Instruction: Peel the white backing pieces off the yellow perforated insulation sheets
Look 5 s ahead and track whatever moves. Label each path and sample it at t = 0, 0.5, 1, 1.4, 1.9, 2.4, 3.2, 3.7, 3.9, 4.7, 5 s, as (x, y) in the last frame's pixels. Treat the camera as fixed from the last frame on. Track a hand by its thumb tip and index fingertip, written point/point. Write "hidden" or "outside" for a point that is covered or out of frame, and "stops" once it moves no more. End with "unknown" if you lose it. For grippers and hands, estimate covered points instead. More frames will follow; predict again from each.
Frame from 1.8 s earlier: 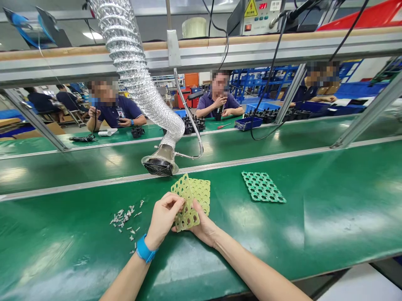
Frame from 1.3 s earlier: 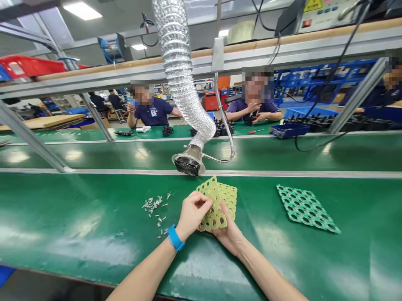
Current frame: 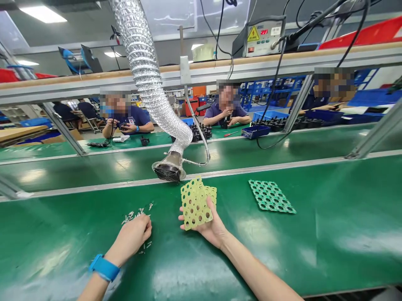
yellow perforated insulation sheet: (196, 203) (193, 205) (194, 205) (196, 203) (191, 206) (210, 206) (193, 208) (192, 211) (191, 211) (190, 215) (191, 215)
left hand: (147, 224)/(148, 230) (145, 232)/(144, 239) (165, 214)/(158, 218) (185, 156)/(184, 160) outside (230, 185)/(233, 190) (185, 202)/(184, 199) (185, 200)/(186, 202) (185, 198)/(186, 202) (183, 199)/(180, 195) (183, 199)/(181, 194)
right hand: (206, 195)/(186, 201) (206, 196)/(183, 205) (210, 194)/(183, 204) (212, 191)/(185, 202) (208, 193)/(180, 212) (216, 189)/(195, 194) (203, 198)/(183, 203) (202, 199)/(181, 208) (201, 200)/(180, 209) (199, 202)/(177, 214) (199, 203)/(177, 215)

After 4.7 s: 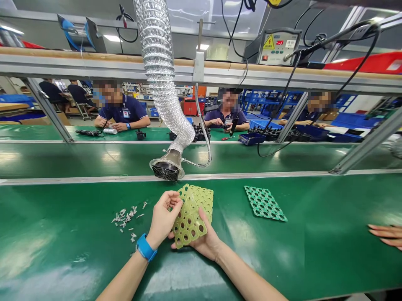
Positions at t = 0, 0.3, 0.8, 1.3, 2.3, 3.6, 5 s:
yellow perforated insulation sheet: (189, 217) (189, 218) (188, 219) (189, 219) (187, 219) (192, 214) (192, 210)
left hand: (182, 200)/(179, 196) (182, 200)/(179, 195) (183, 201)/(180, 195) (181, 204)/(182, 199) (182, 205)/(182, 199) (181, 198)/(180, 191) (141, 203)/(143, 205)
right hand: (199, 205)/(175, 215) (199, 206)/(174, 217) (198, 208)/(174, 218) (196, 211)/(174, 217) (195, 215)/(174, 210) (199, 205)/(178, 212) (204, 199)/(181, 208)

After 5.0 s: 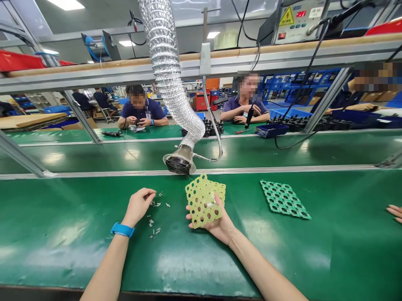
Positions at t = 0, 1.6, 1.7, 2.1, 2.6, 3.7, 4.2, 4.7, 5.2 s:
right hand: (214, 192)/(192, 199) (216, 191)/(190, 200) (216, 191)/(190, 201) (214, 192)/(191, 201) (214, 193)/(190, 199) (213, 194)/(187, 202) (212, 195)/(187, 203) (212, 196)/(186, 204) (211, 202)/(188, 207)

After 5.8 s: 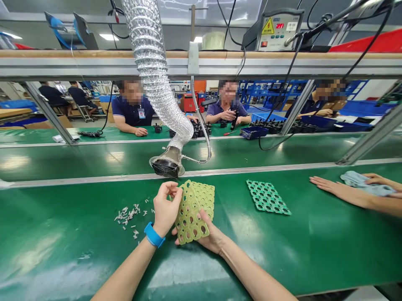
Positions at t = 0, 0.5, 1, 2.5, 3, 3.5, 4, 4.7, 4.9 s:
left hand: (180, 189)/(177, 186) (182, 187)/(178, 184) (181, 187)/(178, 184) (181, 188)/(177, 184) (182, 191)/(181, 186) (184, 189)/(180, 181) (186, 189)/(181, 181) (147, 197)/(146, 200) (148, 198)/(148, 202)
right hand: (200, 207)/(177, 216) (203, 203)/(175, 213) (202, 202)/(175, 212) (202, 204)/(175, 214) (200, 209)/(176, 214) (199, 209)/(179, 211) (199, 209)/(179, 211) (202, 198)/(180, 205) (203, 196)/(180, 204)

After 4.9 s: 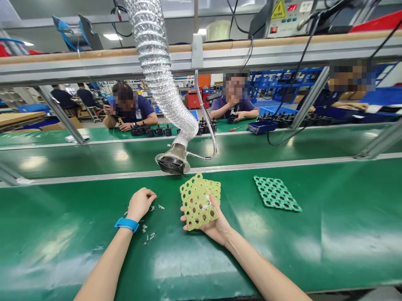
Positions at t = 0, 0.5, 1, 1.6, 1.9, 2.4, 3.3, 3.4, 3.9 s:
yellow perforated insulation sheet: (198, 202) (206, 197) (205, 197) (201, 197) stops
left hand: (155, 194)/(155, 198) (153, 197)/(151, 202) (160, 194)/(158, 197) (197, 214)/(200, 214) (196, 214)/(197, 209) (195, 213)/(196, 207) stops
right hand: (210, 192)/(187, 200) (222, 186)/(195, 189) (220, 187)/(193, 192) (211, 190)/(192, 197) stops

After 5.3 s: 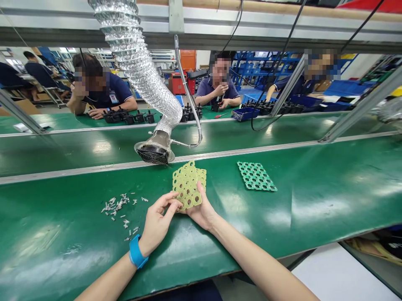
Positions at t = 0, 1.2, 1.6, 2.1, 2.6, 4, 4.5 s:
yellow perforated insulation sheet: (187, 186) (186, 187) (186, 186) (186, 187) (184, 190) (179, 195) (179, 195)
left hand: (177, 201)/(178, 193) (182, 204)/(181, 197) (181, 206)/(183, 199) (133, 188)/(137, 189) (131, 189)/(131, 195) (174, 203)/(174, 193) (174, 202)/(174, 193)
right hand: (197, 179)/(178, 185) (196, 180)/(176, 186) (196, 180)/(176, 186) (197, 179)/(177, 184) (195, 180)/(173, 188) stops

